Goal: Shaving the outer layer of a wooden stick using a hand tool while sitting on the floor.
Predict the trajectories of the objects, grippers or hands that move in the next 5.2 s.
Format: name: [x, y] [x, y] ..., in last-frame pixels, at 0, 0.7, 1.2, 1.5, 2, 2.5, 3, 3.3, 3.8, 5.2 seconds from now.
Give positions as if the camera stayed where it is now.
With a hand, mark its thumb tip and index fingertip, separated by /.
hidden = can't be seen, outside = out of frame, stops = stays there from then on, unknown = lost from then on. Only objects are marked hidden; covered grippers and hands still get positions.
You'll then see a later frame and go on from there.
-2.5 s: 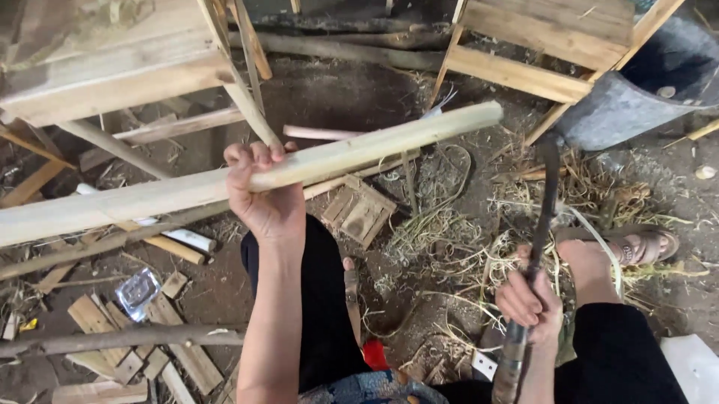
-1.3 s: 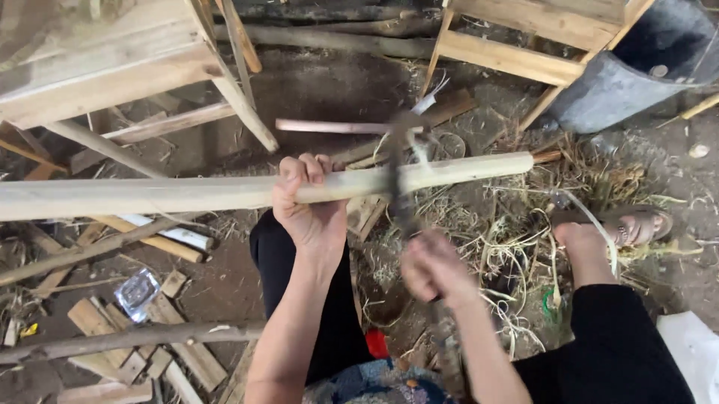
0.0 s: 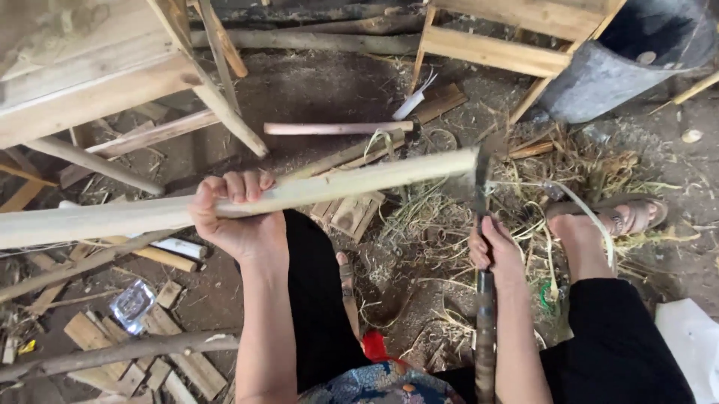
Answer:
long pale peeled wooden stick: [208, 209] [201, 222] [185, 224] [184, 220] [172, 196] [148, 189] [193, 203] [188, 208] [204, 202] [202, 205]
curved billhook knife with long handle: [484, 264] [411, 308] [411, 308] [411, 308] [411, 308] [444, 274] [346, 271] [402, 257] [424, 265] [508, 255]
left hand: [201, 188]/[216, 203] [171, 217]/[203, 229] [158, 218]/[187, 227] [169, 215]/[199, 222] [126, 225]/[183, 179] [141, 199]/[175, 169] [229, 177]/[242, 196] [181, 186]/[201, 201] [197, 184]/[221, 198] [163, 192]/[196, 200]
right hand: [482, 216]/[477, 233] [440, 206]/[413, 208] [572, 245]/[582, 227] [514, 234]/[526, 230] [406, 273]/[425, 254] [443, 239]/[443, 255] [339, 244]/[336, 255] [399, 228]/[395, 240] [421, 233]/[420, 258] [518, 230]/[507, 241]

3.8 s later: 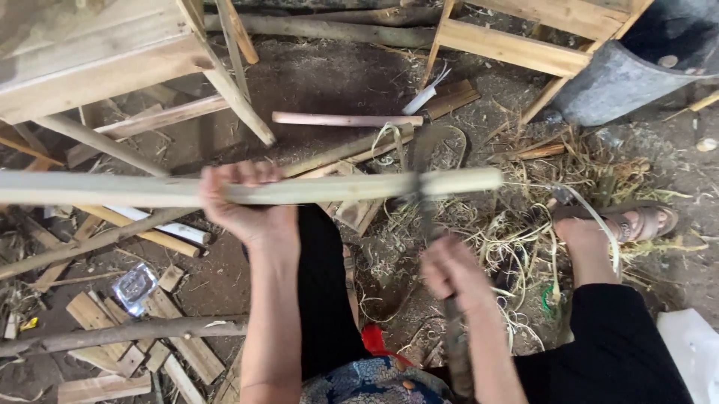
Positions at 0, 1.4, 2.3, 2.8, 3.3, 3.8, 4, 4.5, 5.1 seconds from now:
long pale peeled wooden stick: [213, 192] [211, 195] [221, 201] [216, 206] [206, 201] [213, 215] [217, 213] [227, 217] [219, 214]
curved billhook knife with long handle: [440, 269] [529, 262] [389, 268] [503, 278] [404, 277] [396, 263] [363, 265] [447, 268] [441, 282]
left hand: [207, 174]/[230, 188] [173, 182]/[206, 190] [197, 194]/[240, 195] [145, 224]/[179, 192] [204, 195]/[228, 185] [197, 206]/[215, 196] [217, 208]/[232, 200] [183, 211]/[201, 203] [189, 223]/[225, 200]
right hand: [433, 232]/[430, 258] [533, 233]/[521, 244] [389, 243]/[388, 270] [509, 239]/[501, 247] [395, 257]/[386, 271] [379, 252]/[369, 254] [357, 272]/[350, 269] [411, 238]/[415, 224] [424, 242]/[410, 262]

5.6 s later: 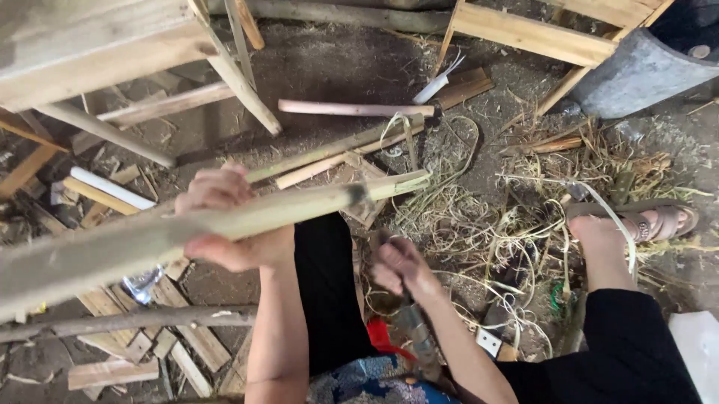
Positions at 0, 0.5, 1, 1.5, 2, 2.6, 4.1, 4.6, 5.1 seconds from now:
long pale peeled wooden stick: [202, 228] [194, 209] [217, 209] [215, 216] [206, 215] [305, 138] [304, 140] [301, 142] [300, 144]
curved billhook knife with long handle: [398, 286] [346, 273] [356, 260] [382, 259] [434, 275] [396, 272] [387, 275] [384, 280] [381, 280]
left hand: [185, 252]/[227, 208] [185, 214]/[226, 193] [188, 216]/[230, 199] [173, 219]/[210, 201] [180, 209]/[199, 197] [359, 166]/[340, 148] [364, 169]/[341, 167] [360, 167]/[336, 165] [359, 171]/[335, 169]
right hand: [376, 240]/[368, 257] [332, 296]/[342, 253] [341, 269]/[337, 249] [358, 268]/[373, 250] [420, 248]/[418, 251] [387, 268]/[388, 275] [498, 249]/[498, 236] [389, 251]/[396, 250] [546, 236]/[545, 244]

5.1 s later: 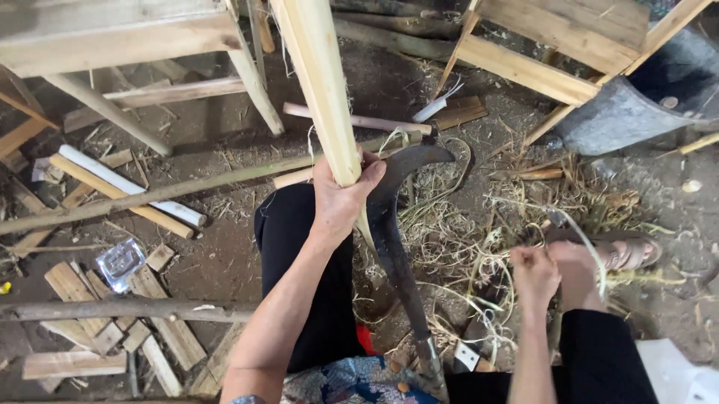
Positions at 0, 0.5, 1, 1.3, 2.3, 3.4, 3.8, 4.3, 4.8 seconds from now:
long pale peeled wooden stick: [335, 135] [355, 130] [225, 161] [269, 168] [398, 189] [353, 193] [347, 195] [343, 195] [350, 205]
curved billhook knife with long handle: [400, 269] [413, 280] [463, 273] [494, 305] [492, 259] [457, 229] [434, 246] [494, 249] [475, 245]
left hand: [387, 166]/[366, 161] [394, 171]/[379, 156] [310, 140]/[307, 148] [265, 140]/[282, 143] [383, 194]/[389, 171] [388, 195]/[390, 177] [391, 186]/[388, 180] [394, 187]/[392, 179] [421, 199]/[419, 189]
right hand: [539, 249]/[538, 257] [410, 277]/[388, 258] [461, 222]/[444, 221] [491, 241]/[483, 209] [485, 247]/[500, 186] [441, 224]/[437, 194] [435, 246]/[441, 203] [477, 226]/[472, 231] [467, 226]/[458, 233]

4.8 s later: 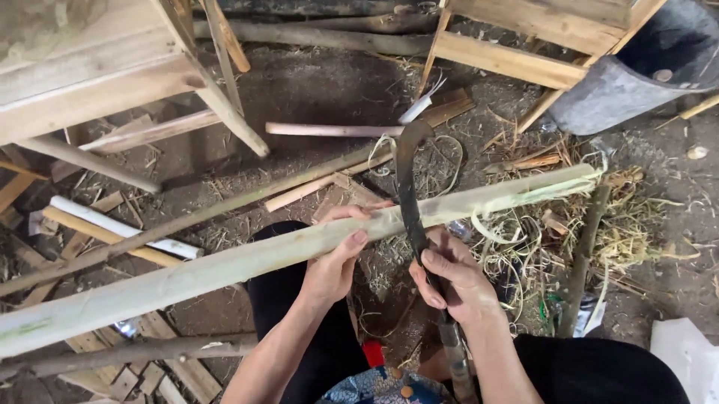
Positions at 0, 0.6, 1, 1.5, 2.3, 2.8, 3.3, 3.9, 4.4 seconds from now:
long pale peeled wooden stick: [298, 247] [302, 238] [301, 228] [304, 226] [302, 229] [313, 257] [306, 238] [293, 240] [274, 238]
curved billhook knife with long handle: [431, 275] [431, 272] [423, 277] [455, 278] [443, 276] [435, 330] stops
left hand: [371, 232]/[370, 219] [353, 226]/[350, 216] [330, 217]/[332, 212] [324, 215]/[327, 206] [315, 224]/[310, 212] [349, 250]/[344, 240] [333, 234]/[330, 224] [325, 236]/[320, 223] [312, 229]/[305, 218]
right hand: [427, 248]/[419, 255] [419, 255]/[430, 245] [418, 259]/[422, 240] [444, 251]/[442, 220] [432, 246]/[450, 227] [463, 240]/[527, 205] [629, 212]/[619, 203] [559, 187]/[562, 192] [496, 178]/[480, 188]

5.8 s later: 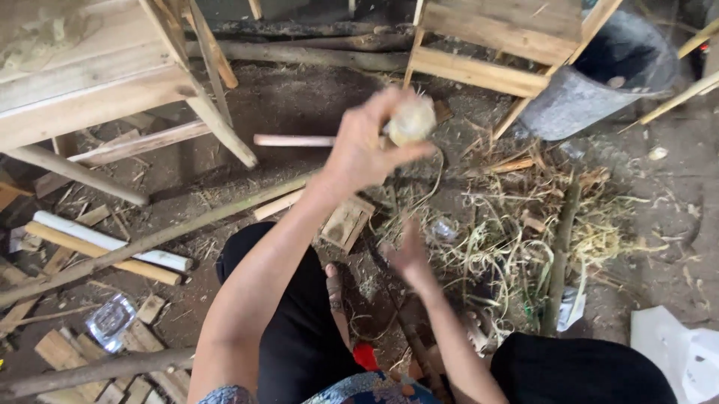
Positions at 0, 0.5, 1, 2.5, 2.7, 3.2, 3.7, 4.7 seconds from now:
long pale peeled wooden stick: [407, 123] [324, 130] [307, 161] [306, 177] [300, 177] [292, 179] [298, 178] [296, 187]
curved billhook knife with long handle: [404, 309] [397, 303] [437, 271] [390, 264] [371, 264] [386, 265] [374, 267] [377, 262]
left hand: [430, 147]/[416, 106] [333, 80]/[323, 79] [304, 112]/[296, 110] [287, 136]/[282, 153] [269, 130]/[270, 146] [252, 125]/[256, 139] [265, 125]/[260, 136] [267, 140]/[254, 145]
right hand: [377, 244]/[409, 204] [390, 302]/[393, 272] [417, 252]/[413, 251] [357, 252]/[359, 259] [344, 263]/[344, 259] [355, 249]/[356, 256] stops

